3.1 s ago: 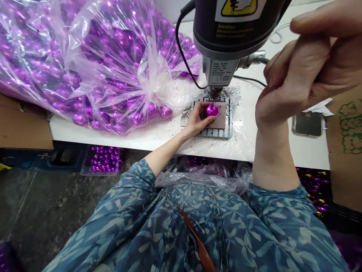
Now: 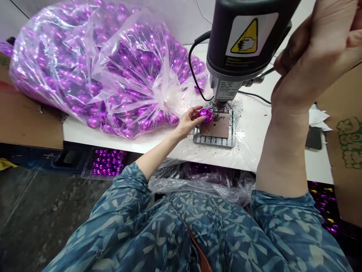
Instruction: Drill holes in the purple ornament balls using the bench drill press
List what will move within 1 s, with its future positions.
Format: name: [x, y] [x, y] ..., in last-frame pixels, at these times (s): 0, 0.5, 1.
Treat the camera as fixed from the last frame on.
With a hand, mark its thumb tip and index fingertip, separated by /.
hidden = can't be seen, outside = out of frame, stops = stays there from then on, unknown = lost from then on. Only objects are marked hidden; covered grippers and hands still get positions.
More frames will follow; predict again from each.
shiny purple ornament ball: [206, 116] [216, 119] [216, 121]
left hand: [206, 116]/[203, 107] [217, 127]/[213, 114] [220, 130]/[215, 115]

